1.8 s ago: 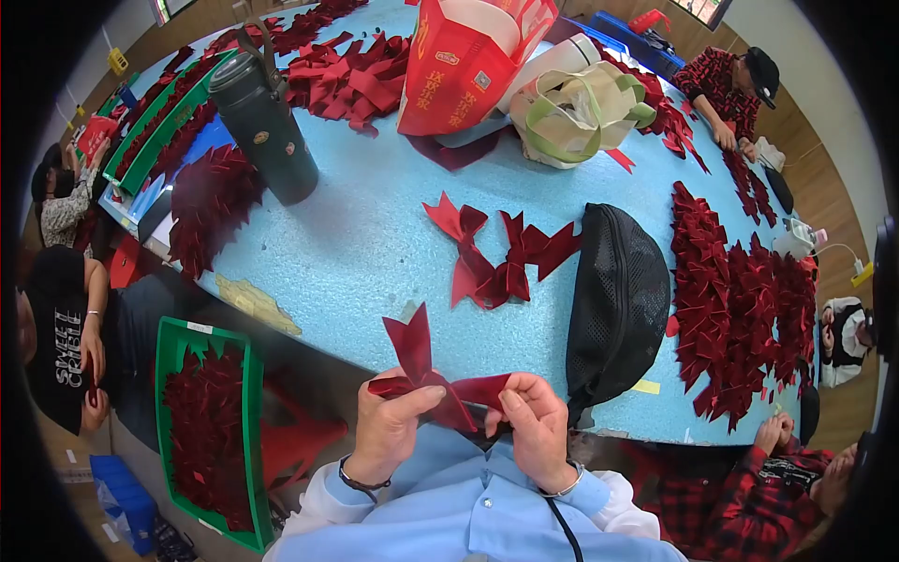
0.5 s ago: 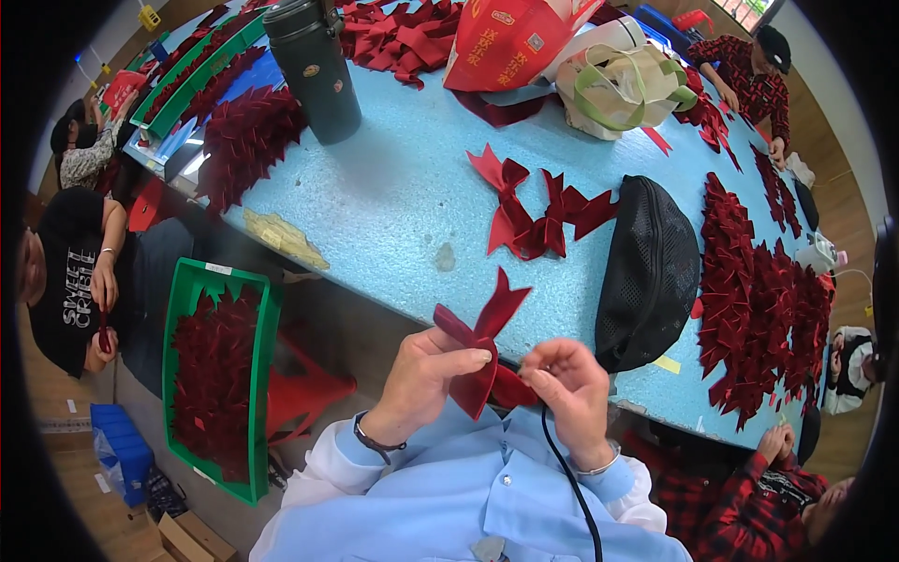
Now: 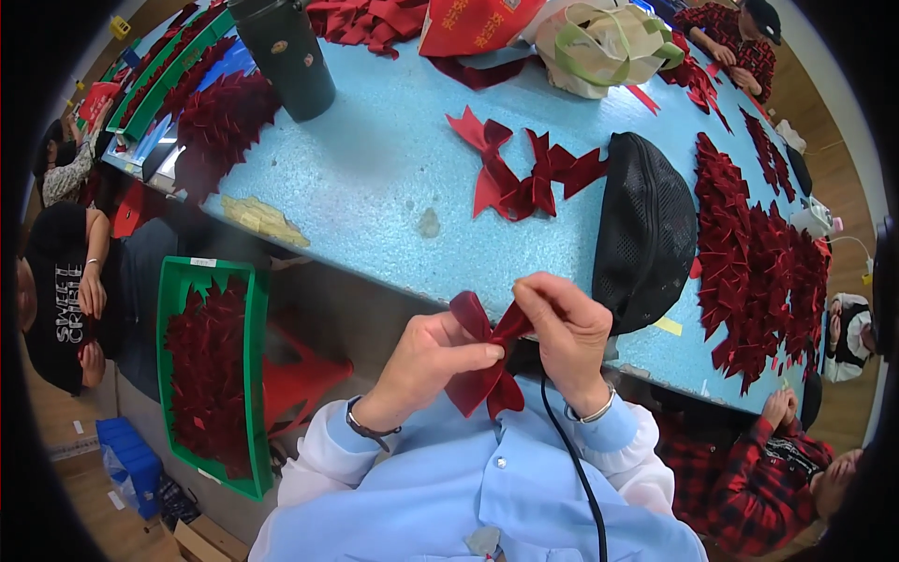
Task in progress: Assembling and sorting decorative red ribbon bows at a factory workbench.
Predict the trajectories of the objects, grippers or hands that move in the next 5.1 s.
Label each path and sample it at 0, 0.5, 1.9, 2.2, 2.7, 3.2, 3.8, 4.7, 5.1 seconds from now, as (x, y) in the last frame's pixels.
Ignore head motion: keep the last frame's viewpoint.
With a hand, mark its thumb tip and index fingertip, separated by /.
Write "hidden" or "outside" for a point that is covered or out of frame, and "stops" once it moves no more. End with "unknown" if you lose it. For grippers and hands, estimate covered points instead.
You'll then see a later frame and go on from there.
dark red velvet ribbon bow: (496, 344) (463, 310) (458, 362) (469, 348) (513, 329) (501, 336) (498, 327) (491, 344) (487, 344)
left hand: (493, 349)/(495, 337) (462, 309)/(465, 301) (444, 319)/(447, 322) (454, 300)/(456, 308) (483, 356)/(485, 352) (484, 324)/(487, 321) (486, 315)/(491, 308) stops
right hand: (521, 298)/(521, 283) (500, 349)/(494, 349) (460, 371)/(459, 354) (470, 356)/(467, 342) (527, 319)/(513, 308) (518, 334)/(499, 315) (513, 329)/(497, 313) (499, 338)/(488, 330) (492, 346)/(483, 339)

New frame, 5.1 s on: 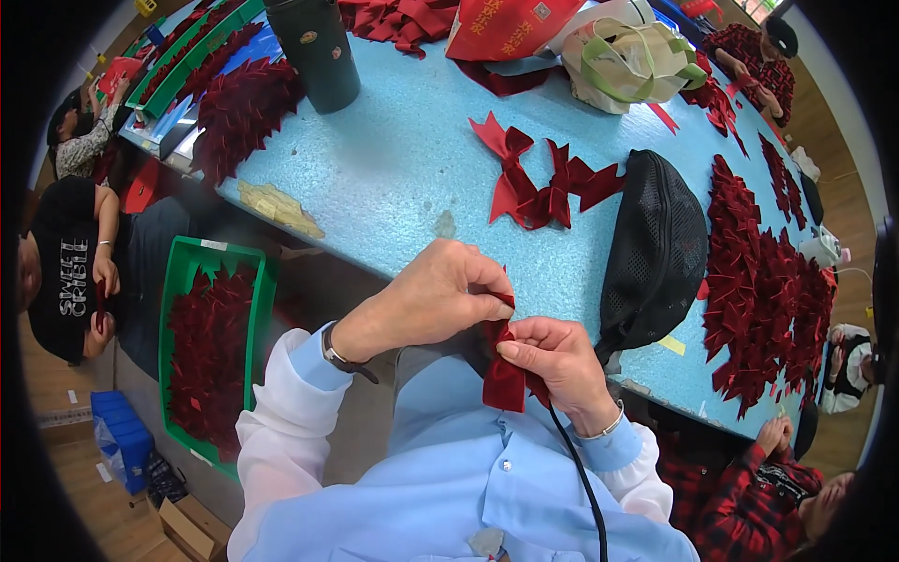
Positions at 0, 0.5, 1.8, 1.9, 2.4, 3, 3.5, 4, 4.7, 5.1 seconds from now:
dark red velvet ribbon bow: (503, 344) (502, 336) (500, 306) (508, 304) (519, 316) (528, 324) (525, 325) (521, 323) (530, 314) (546, 310)
left hand: (501, 316)/(508, 305) (481, 279)/(483, 272) (485, 286)/(484, 287) (490, 287)/(491, 282) (516, 341)/(523, 309) (524, 346)/(530, 326) (524, 341)/(523, 334) (519, 339)/(516, 330) (527, 335)/(529, 325) (544, 333)/(544, 317)
right hand: (507, 347)/(499, 340) (513, 337)/(500, 325) (512, 314)/(503, 294) (518, 315)/(511, 294) (536, 316)/(540, 289) (546, 318)/(553, 296) (544, 309)/(548, 293) (535, 319)/(540, 293) (564, 308)/(566, 281) (606, 288)/(602, 272)

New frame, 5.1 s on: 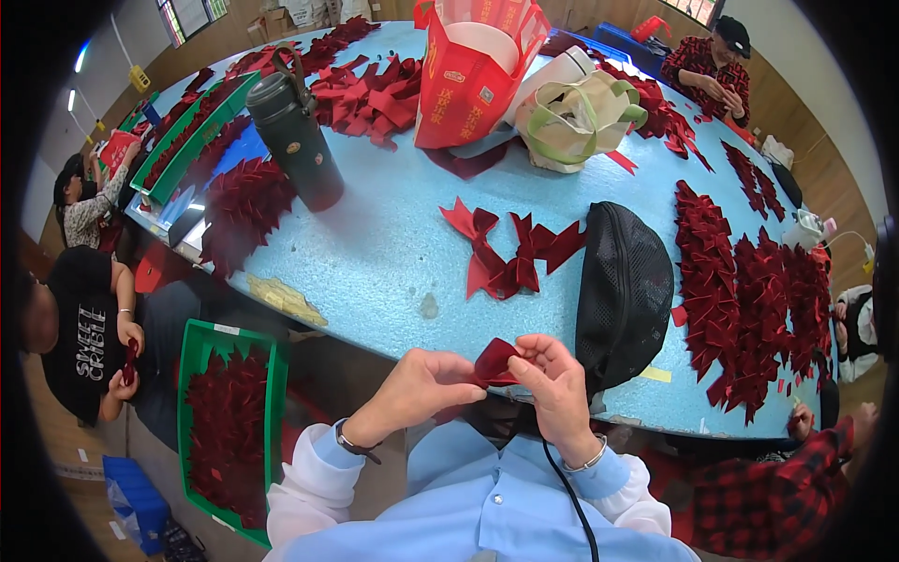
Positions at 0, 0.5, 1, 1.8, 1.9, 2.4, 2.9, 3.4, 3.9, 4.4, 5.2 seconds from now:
dark red velvet ribbon bow: (480, 375) (496, 358) (472, 340) (454, 347) (447, 342) (402, 265) (483, 339) (524, 354) (553, 363) (530, 356) (470, 340)
left hand: (480, 392)/(482, 380) (460, 357)/(461, 320) (472, 355)/(480, 334) (445, 347)/(449, 355) (436, 344)/(438, 350) (407, 264)/(404, 265) (473, 337)/(474, 334) (509, 336)/(512, 322) (538, 332)/(541, 322) (481, 342)/(490, 344) (421, 347)/(420, 348)
right hand: (524, 354)/(522, 341) (537, 348)/(535, 342) (508, 348)/(509, 339) (493, 366)/(495, 357) (490, 369)/(492, 361) (496, 399)/(495, 395) (501, 356)/(506, 333) (514, 358)/(507, 351) (543, 356)/(536, 351) (534, 347)/(527, 342) (483, 325)/(479, 317)

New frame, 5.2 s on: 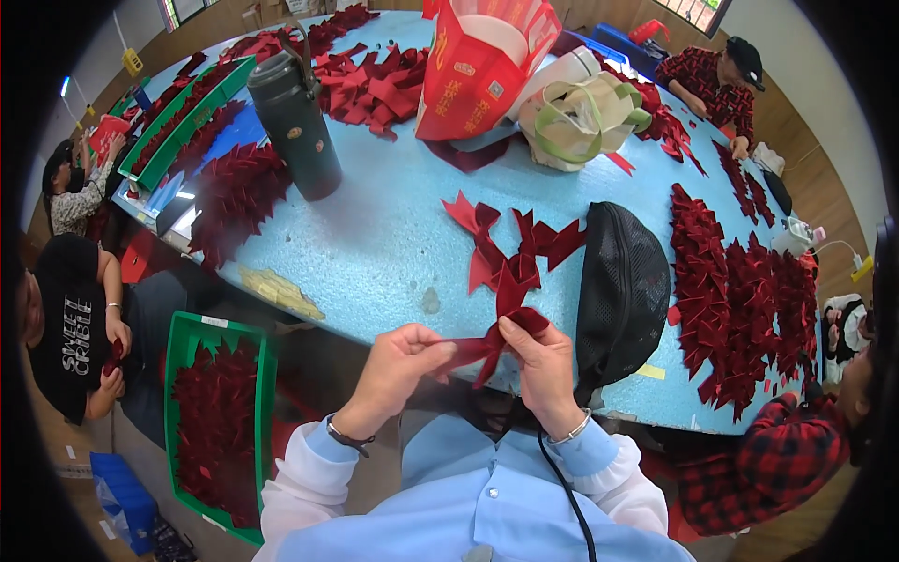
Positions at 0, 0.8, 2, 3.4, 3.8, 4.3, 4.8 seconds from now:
dark red velvet ribbon bow: (497, 337) (436, 276) (402, 259) (329, 273) (406, 257) stops
dark red velvet ribbon bow: hidden hidden hidden hidden hidden (785, 343) (769, 375)
left hand: (447, 345)/(445, 346) (389, 274)/(394, 265) (475, 280)/(483, 260) (405, 285)/(408, 247) (562, 276)/(564, 240) (705, 319)/(722, 300) (747, 361)/(745, 366)
right hand: (511, 322)/(506, 314) (442, 280)/(437, 269) (643, 396)/(637, 397) (643, 401)/(635, 398) (786, 368)/(786, 365) (783, 348)/(786, 336) (777, 382)/(788, 376)

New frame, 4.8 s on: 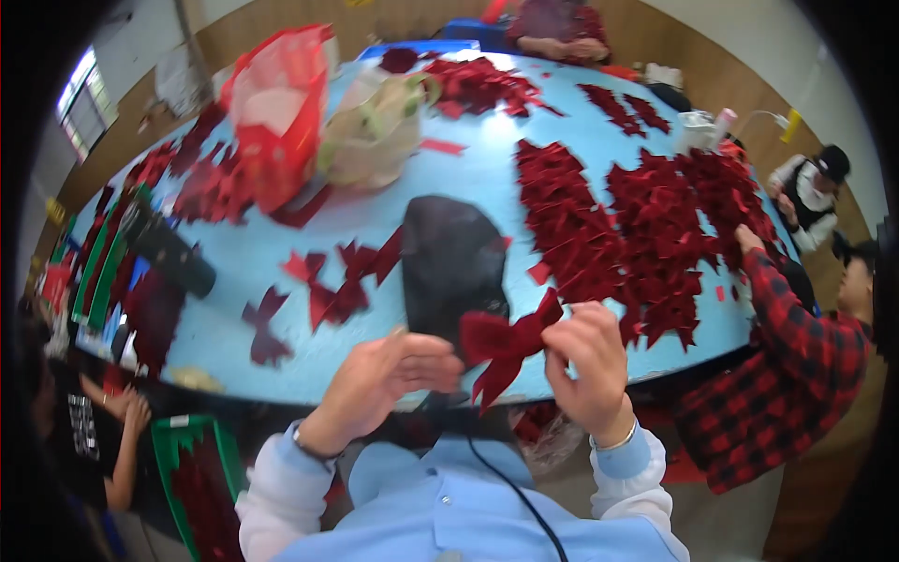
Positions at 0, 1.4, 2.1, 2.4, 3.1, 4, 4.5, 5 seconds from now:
dark red velvet ribbon bow: (511, 341) (362, 385) (348, 396) (342, 400) (346, 387) (318, 415) (343, 419) (350, 417)
left hand: (410, 343)/(439, 345) (329, 383)/(316, 359) (340, 403)/(346, 385) (337, 406)/(343, 389) (328, 409)/(312, 392) (317, 414)/(326, 396) (334, 411)/(353, 407) (342, 409)/(360, 410)
right hand: (555, 341)/(556, 329) (371, 404)/(377, 389) (382, 397)/(382, 384) (380, 374)/(383, 356) (373, 392)/(378, 370) (368, 398)/(364, 392) (357, 401)/(357, 396) (364, 403)/(364, 397)

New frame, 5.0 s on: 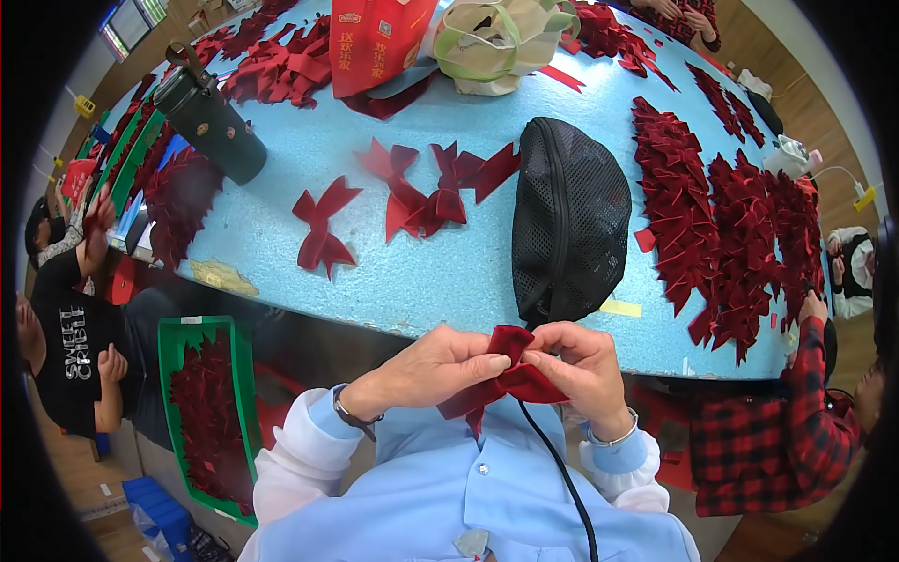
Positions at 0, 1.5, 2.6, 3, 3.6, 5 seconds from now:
dark red velvet ribbon bow: (503, 371) (493, 362) (477, 362) (474, 374) (480, 367) (484, 357)
left hand: (504, 361)/(517, 363) (451, 359)/(446, 317) (453, 345)/(453, 343) (450, 353)/(449, 364) (446, 328)/(442, 358) (429, 321)/(464, 343)
right hand: (530, 354)/(528, 344) (537, 343)/(527, 334) (513, 348)/(512, 336) (499, 345)/(491, 348) (523, 346)/(507, 354) (518, 319)/(507, 319)

